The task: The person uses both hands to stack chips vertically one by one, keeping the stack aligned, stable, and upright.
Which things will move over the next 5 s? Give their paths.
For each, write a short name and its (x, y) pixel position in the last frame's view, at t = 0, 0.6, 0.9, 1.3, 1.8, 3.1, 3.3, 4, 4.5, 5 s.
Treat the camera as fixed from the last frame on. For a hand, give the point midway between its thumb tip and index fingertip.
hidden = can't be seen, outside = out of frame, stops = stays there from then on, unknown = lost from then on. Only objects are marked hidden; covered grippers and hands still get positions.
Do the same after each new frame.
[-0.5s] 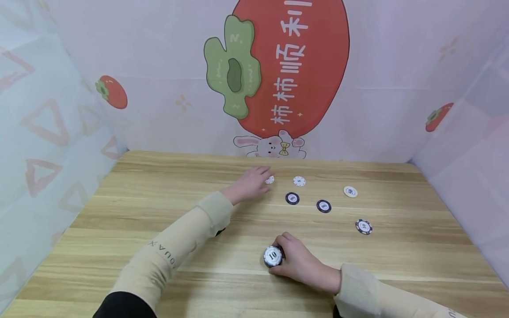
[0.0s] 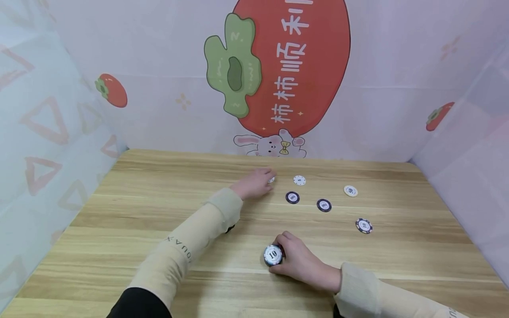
white 5 poker chip: (271, 179) (270, 177) (268, 181) (266, 188) (266, 189) (271, 214) (272, 219) (265, 230) (264, 239) (267, 248)
left hand: (271, 180) (269, 182) (265, 188) (263, 188) (262, 188) (271, 212) (271, 217) (265, 227) (262, 236) (262, 244)

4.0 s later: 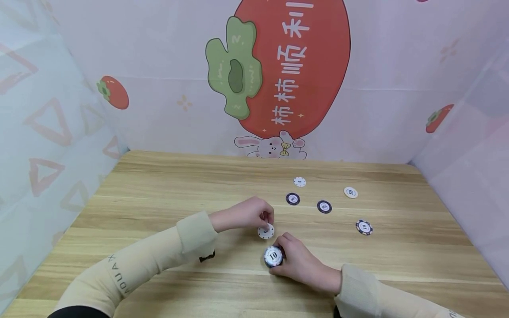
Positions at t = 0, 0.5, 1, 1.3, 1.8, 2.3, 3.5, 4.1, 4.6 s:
white 5 poker chip: (266, 231) (265, 240) (268, 249) (270, 252) (272, 256) stops
left hand: (266, 228) (263, 237) (263, 245) (263, 249) (265, 251) (265, 251) (269, 264) stops

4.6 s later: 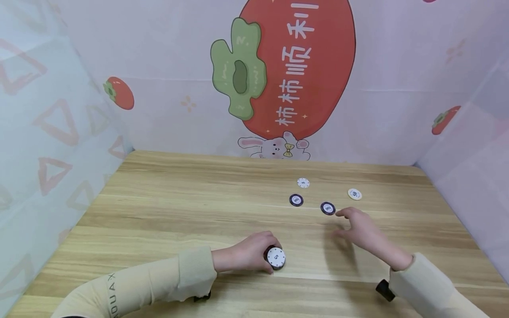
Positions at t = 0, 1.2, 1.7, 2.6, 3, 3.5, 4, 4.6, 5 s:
dark striped 10 poker chip: hidden (367, 228) (366, 227) (357, 228) (347, 229) (335, 235) (321, 240) (299, 244) (292, 249)
right hand: (332, 226) (361, 230) (362, 228) (351, 226) (342, 228) (331, 231) (317, 233) (296, 238) (289, 243)

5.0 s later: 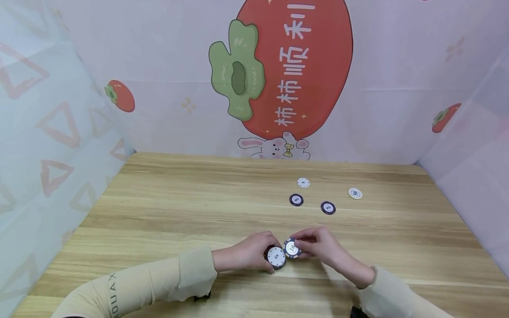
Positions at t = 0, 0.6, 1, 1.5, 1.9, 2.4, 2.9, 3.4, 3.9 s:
dark striped 10 poker chip: (292, 248) (284, 252) (279, 254) stops
right hand: (289, 243) (282, 247) (278, 250) (277, 250) (277, 249) (287, 239) (303, 224) (314, 212) (321, 210)

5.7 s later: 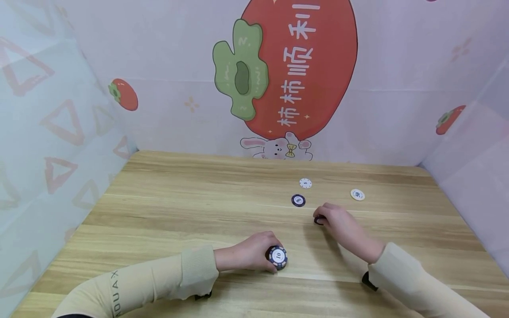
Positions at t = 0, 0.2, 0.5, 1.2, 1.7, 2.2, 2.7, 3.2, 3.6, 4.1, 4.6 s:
purple 500 poker chip: (321, 220) (316, 223) (311, 228) (299, 235) (290, 242) (286, 250) (281, 254) stops
right hand: (313, 221) (309, 224) (305, 225) (294, 231) (286, 237) (284, 245) (281, 251) (279, 251) (278, 251) (278, 251) (286, 238)

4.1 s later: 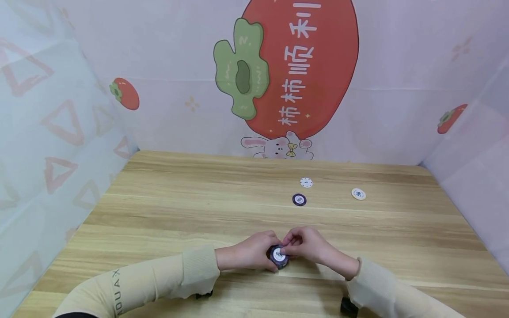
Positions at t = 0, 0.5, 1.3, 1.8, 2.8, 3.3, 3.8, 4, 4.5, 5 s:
white poker chip with dotted rim: (306, 182) (306, 182) (306, 182) (306, 183) (304, 184) (309, 190) (312, 194) (311, 197) (310, 205) (308, 215)
right hand: (278, 250) (287, 237) (295, 200) (296, 188) (302, 186) (307, 192) (307, 194) (306, 197) (304, 204) (301, 211)

